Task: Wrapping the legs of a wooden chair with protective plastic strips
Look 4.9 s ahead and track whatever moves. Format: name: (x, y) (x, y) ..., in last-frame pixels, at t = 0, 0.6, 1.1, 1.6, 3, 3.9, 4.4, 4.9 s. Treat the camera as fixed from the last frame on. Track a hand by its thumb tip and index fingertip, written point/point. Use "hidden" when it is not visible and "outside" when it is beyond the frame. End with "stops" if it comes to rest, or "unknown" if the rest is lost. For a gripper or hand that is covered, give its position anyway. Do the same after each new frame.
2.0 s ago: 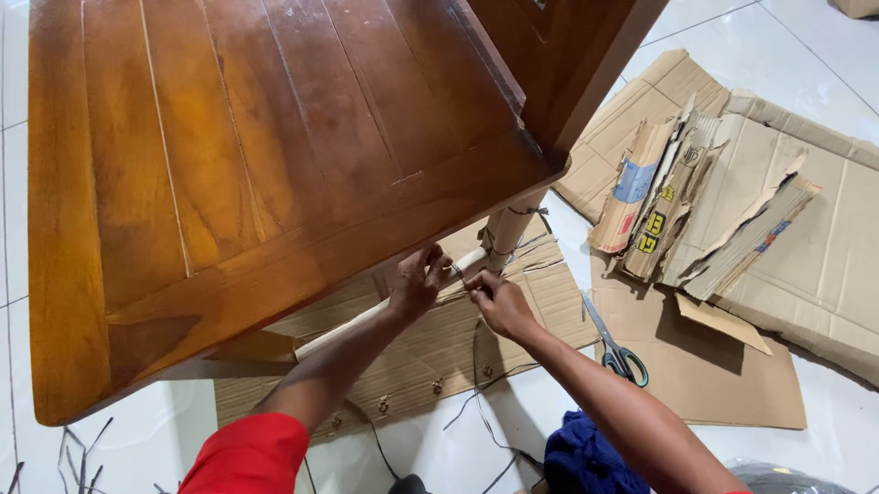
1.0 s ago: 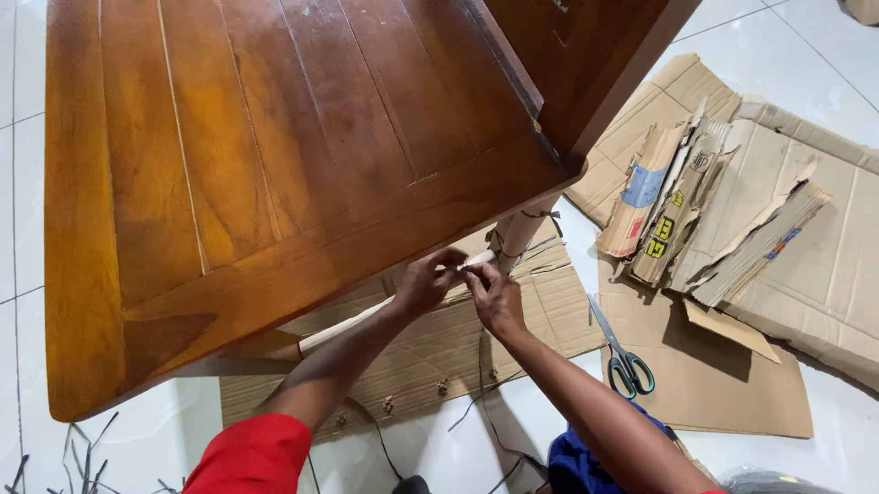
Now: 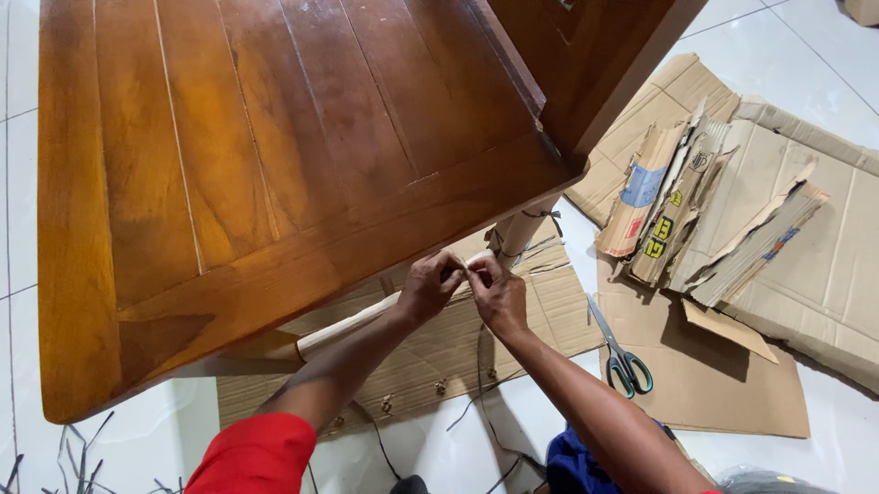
black plastic strip: hidden hidden hidden hidden hidden (476, 328) (467, 331) (434, 303)
left hand: (460, 275)/(463, 270) (461, 274)/(461, 271) (459, 277)/(460, 273) (459, 276)/(460, 274) (447, 284)/(456, 270) (469, 326)/(467, 326) (413, 297)/(415, 278) (414, 302)/(409, 294)
right hand: (467, 274)/(469, 270) (467, 281)/(464, 274) (465, 279)/(465, 271) (464, 281)/(465, 272) (472, 369)/(463, 341) (485, 332)/(487, 330) (474, 335)/(480, 341) (435, 309)/(435, 318)

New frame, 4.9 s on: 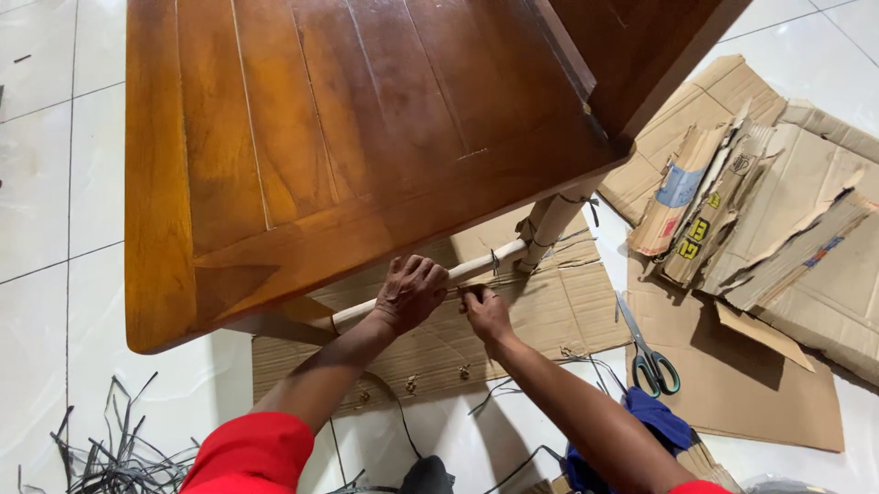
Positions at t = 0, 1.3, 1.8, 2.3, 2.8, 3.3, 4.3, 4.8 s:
black plastic strip: (460, 290) (442, 276) (447, 274) (448, 269) (447, 278) (446, 284) (451, 287) (455, 275)
left hand: (441, 286)/(437, 279) (440, 275)/(439, 272) (437, 281)/(436, 281) (444, 283)/(443, 285) (440, 275)/(438, 273) (425, 283)/(432, 266) (445, 269)/(449, 267) (454, 269)/(455, 266)
right hand: (461, 296)/(459, 305) (446, 287)/(449, 309) (451, 267)/(457, 275) (445, 261)/(457, 263) (469, 285)/(474, 290) (454, 303)/(461, 279) (462, 311)/(466, 314) (456, 289)/(451, 287)

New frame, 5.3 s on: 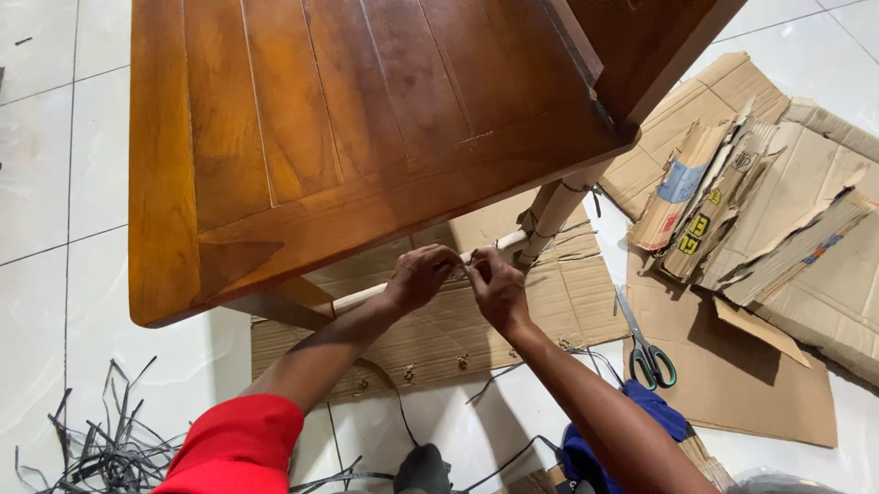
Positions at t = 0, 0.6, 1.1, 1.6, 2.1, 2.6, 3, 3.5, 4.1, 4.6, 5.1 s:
left hand: (454, 265)/(459, 262) (452, 261)/(453, 259) (447, 261)/(447, 259) (438, 252)/(437, 252) (457, 265)/(452, 264) (451, 255)/(449, 253) (446, 267)/(447, 266) stops
right hand: (467, 267)/(472, 262) (459, 274)/(455, 271) (459, 273)/(459, 271) (470, 288)/(460, 280) (466, 277)/(459, 265) (453, 273)/(453, 268) stops

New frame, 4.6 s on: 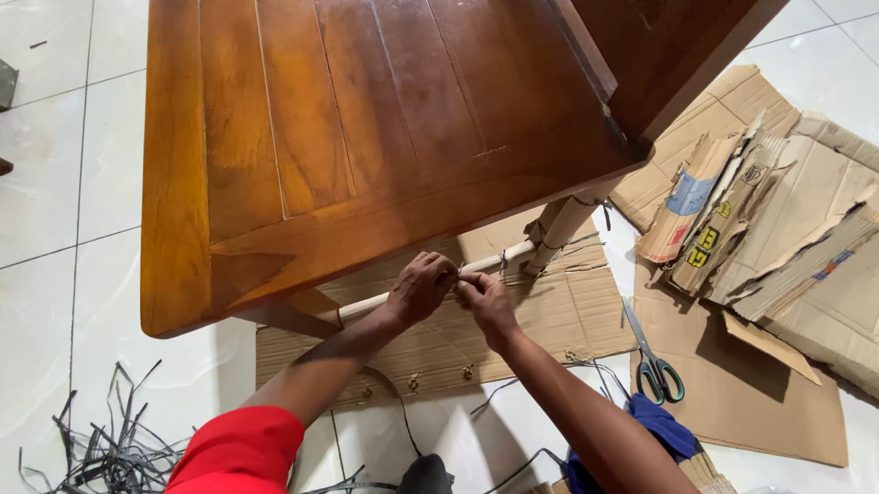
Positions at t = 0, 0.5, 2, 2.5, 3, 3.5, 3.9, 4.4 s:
wooden chair: (390, 143) (390, 143) (390, 143) (393, 144) (389, 128) (396, 97) (385, 96) (387, 97)
black plastic strip: (457, 273) (461, 269) (471, 226) stops
black plastic strip: (500, 388) (500, 388) (500, 388) (500, 388) (500, 388) (500, 388) (547, 286) (537, 302)
left hand: (452, 276)/(451, 275) (450, 279)/(454, 276) (434, 278)/(431, 266) (427, 293)/(413, 285) (432, 281)/(417, 275) (450, 248)/(433, 245) (443, 249)/(430, 238) (477, 291)/(480, 281)
right hand: (458, 283)/(455, 278) (459, 281)/(456, 275) (496, 290)/(500, 286) (548, 241)/(584, 215) (552, 221)/(567, 209) (559, 164)/(565, 153) (572, 283)/(567, 285) (540, 305)/(541, 304)

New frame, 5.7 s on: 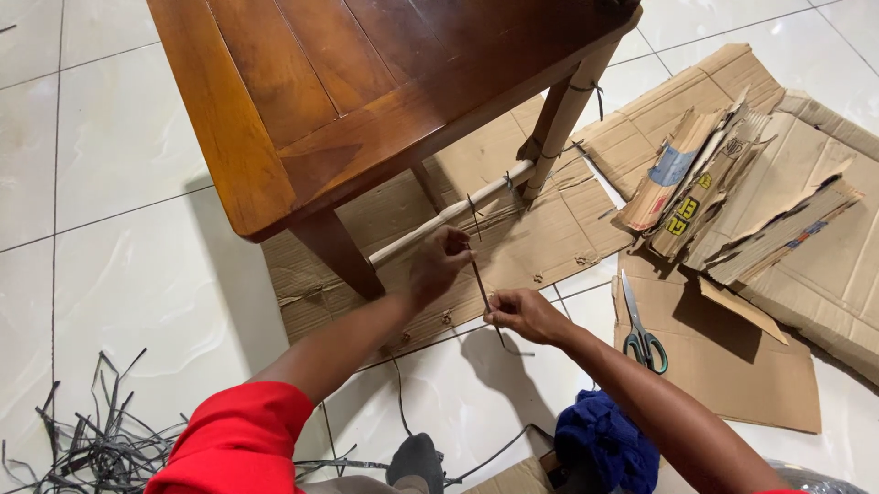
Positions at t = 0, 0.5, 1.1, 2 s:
black plastic strip: (485, 295) (488, 304) (494, 288) (465, 262)
left hand: (476, 257)/(470, 240) (482, 274)/(479, 266) (463, 258)/(463, 252) (425, 252)/(413, 243)
right hand: (489, 320)/(492, 320) (507, 321)/(506, 312) (490, 290)/(493, 293) (465, 263)/(466, 275)

